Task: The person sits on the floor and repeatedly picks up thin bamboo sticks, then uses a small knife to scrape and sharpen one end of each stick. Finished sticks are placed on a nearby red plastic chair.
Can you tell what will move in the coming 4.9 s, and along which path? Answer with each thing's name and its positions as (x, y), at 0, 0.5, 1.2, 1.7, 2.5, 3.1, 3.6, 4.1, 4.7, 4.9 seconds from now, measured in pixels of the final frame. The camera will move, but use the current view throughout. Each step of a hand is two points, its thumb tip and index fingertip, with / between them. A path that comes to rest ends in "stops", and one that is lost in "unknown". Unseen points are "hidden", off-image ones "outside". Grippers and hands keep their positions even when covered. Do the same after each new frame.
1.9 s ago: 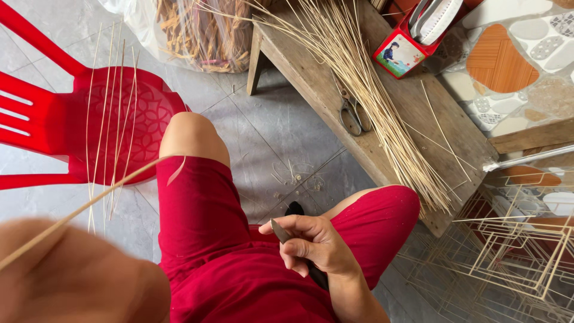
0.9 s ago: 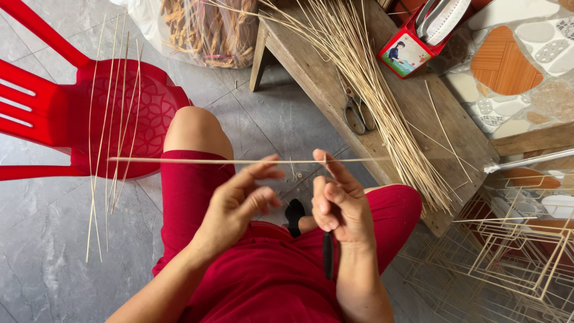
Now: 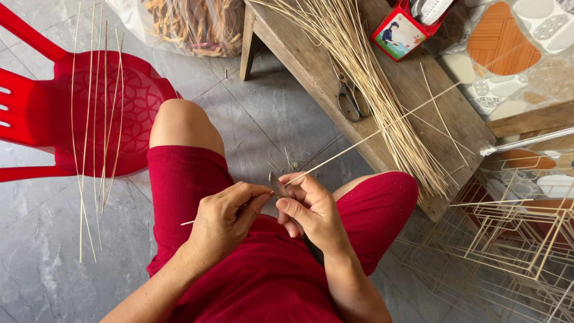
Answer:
small black-handled knife: (295, 218) (305, 213) (313, 207) (302, 215) (320, 205) (330, 198) (354, 181) (331, 185) (320, 179) (326, 180)
thin bamboo stick: (345, 151) (331, 159) (317, 173) (317, 169) (287, 195) (262, 206) (221, 216) (211, 190) (275, 189) (237, 213)
left hand: (265, 198)/(265, 193) (253, 211)/(254, 205) (242, 222)/(241, 214) (256, 220)/(260, 200) (241, 228)/(247, 210) (233, 227)/(239, 219) (206, 229)/(212, 220) (210, 195)/(221, 194) (279, 187)/(281, 187) (262, 197)/(263, 199)
right hand: (280, 200)/(278, 184) (294, 192)/(289, 183) (306, 184)/(302, 182) (290, 193)/(286, 191) (309, 181)/(304, 180) (321, 169)/(315, 169) (351, 149)/(343, 150) (321, 153)/(320, 138) (314, 145)/(307, 149) (321, 142)/(311, 145)

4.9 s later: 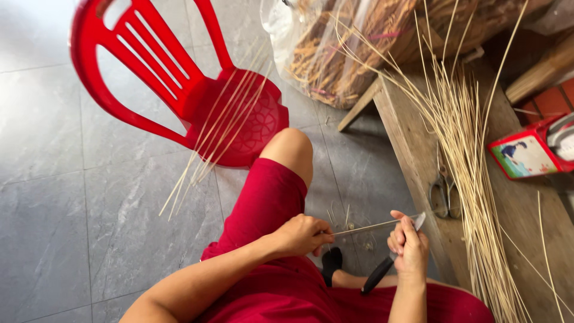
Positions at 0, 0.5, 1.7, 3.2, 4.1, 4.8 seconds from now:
small black-handled knife: (394, 254) (382, 247) (454, 230) (520, 208) (412, 215) (397, 247)
thin bamboo stick: (300, 239) (195, 122) hidden hidden hidden hidden
thin bamboo stick: hidden hidden hidden hidden (347, 199) (328, 196)
left hand: (334, 238)/(332, 239) (197, 119)/(201, 113) (349, 128)/(355, 125) (370, 152)/(374, 151) (337, 202)/(340, 198) (318, 201)/(328, 202)
right hand: (406, 216)/(394, 214) (387, 212)/(376, 208) (459, 212)/(455, 205) (519, 202)/(521, 201) (400, 206)/(406, 201) (423, 215)/(406, 206)

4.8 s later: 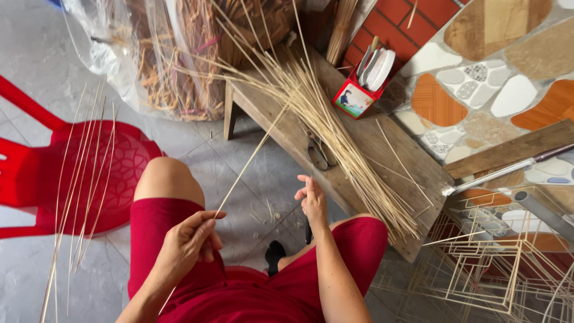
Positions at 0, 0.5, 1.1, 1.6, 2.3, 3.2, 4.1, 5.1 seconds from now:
small black-handled knife: (309, 215) (297, 217) (282, 220) (261, 252) (269, 274) (289, 257) (289, 243) (327, 218)
thin bamboo stick: (218, 212) (227, 232) (224, 227) (234, 188) (187, 182) (235, 194) (237, 249) (179, 271)
left hand: (210, 222)/(223, 217) (216, 242)/(230, 237) (219, 237)/(232, 231) (228, 196)/(241, 193) (178, 155)/(188, 154) (227, 201)/(233, 194) (227, 256)/(232, 250) (185, 273)/(189, 265)
right hand: (311, 179)/(299, 178) (305, 198)/(295, 169) (288, 198)/(281, 174) (255, 240)/(243, 220) (260, 269)/(244, 254) (284, 238)/(277, 203) (279, 229)/(274, 219) (325, 199)/(319, 194)

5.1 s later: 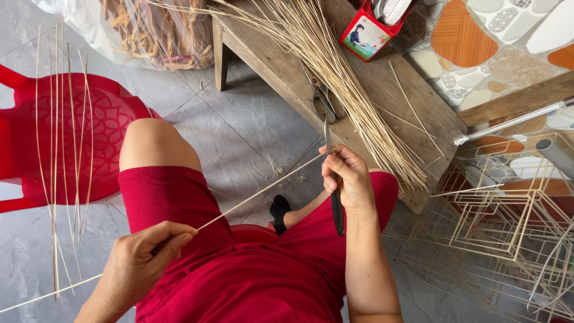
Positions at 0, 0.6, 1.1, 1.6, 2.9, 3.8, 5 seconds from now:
small black-handled knife: (334, 178) (301, 193) (283, 200) (294, 191) (291, 203) (273, 209) (329, 164)
thin bamboo stick: (179, 238) (197, 201) (236, 195) (214, 214) (222, 180) (234, 210) (181, 239)
left hand: (186, 239)/(189, 230) (200, 198)/(204, 198) (221, 210)/(226, 201) (213, 220)/(217, 212) (232, 201)/(243, 193) (226, 217)/(235, 217) (173, 244)/(181, 243)
right hand: (331, 157)/(325, 152) (290, 169)/(286, 150) (269, 183)/(260, 163) (282, 172)/(275, 164) (287, 185)/(275, 162) (258, 199)/(251, 184) (323, 142)/(316, 136)

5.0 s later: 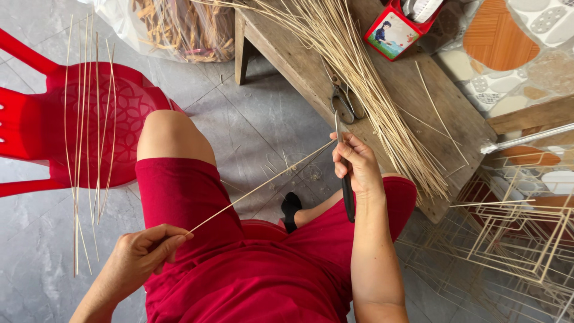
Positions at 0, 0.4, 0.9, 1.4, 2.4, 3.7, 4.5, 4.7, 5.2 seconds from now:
small black-handled knife: (344, 167) (328, 180) (304, 180) (330, 166) (322, 180) (403, 116) (498, 152) (557, 208) outside
thin bamboo stick: (190, 232) (208, 207) (249, 198) (217, 222) hidden hidden hidden hidden hidden
thin bamboo stick: hidden hidden hidden hidden hidden hidden (486, 133) (550, 182) outside
left hand: (182, 236)/(190, 236) (203, 209)/(212, 213) (246, 198)/(252, 202) (211, 223)/(216, 228) (78, 137)/(55, 121) (259, 112)/(262, 108) (261, 114)/(264, 106) (293, 151)/(297, 136) (360, 150)/(350, 139)
right hand: (340, 144)/(334, 137) (316, 159)/(307, 137) (291, 169)/(282, 157) (328, 145)/(321, 134) (315, 152)/(313, 145) (395, 108)/(394, 109) (506, 125)/(507, 122) outside outside

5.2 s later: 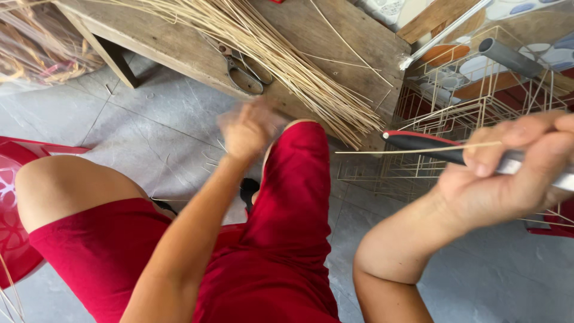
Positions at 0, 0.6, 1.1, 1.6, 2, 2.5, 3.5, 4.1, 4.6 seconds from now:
small black-handled knife: (489, 158) (424, 115) (257, 156) (264, 152) (239, 176) (210, 210) (223, 197) (228, 182) (243, 163)
thin bamboo stick: (475, 145) (403, 98) (253, 99) (226, 154) (186, 216) (171, 222) (157, 260) (155, 263) (143, 272)
left hand: (274, 118)/(262, 109) (233, 163)/(229, 146) (206, 204)/(217, 201) (118, 300)/(119, 271) (190, 222)/(195, 215) (168, 234)/(184, 226) (153, 273)/(163, 264) (148, 285)/(158, 275) (134, 296)/(142, 282)
right hand: (560, 151)/(535, 144) (424, 84)/(419, 83) (238, 130)/(236, 130) (246, 126)/(241, 130) (215, 155)/(210, 162) (194, 207)/(182, 173) (206, 183)/(197, 182) (209, 163)/(203, 163) (226, 139)/(221, 140)

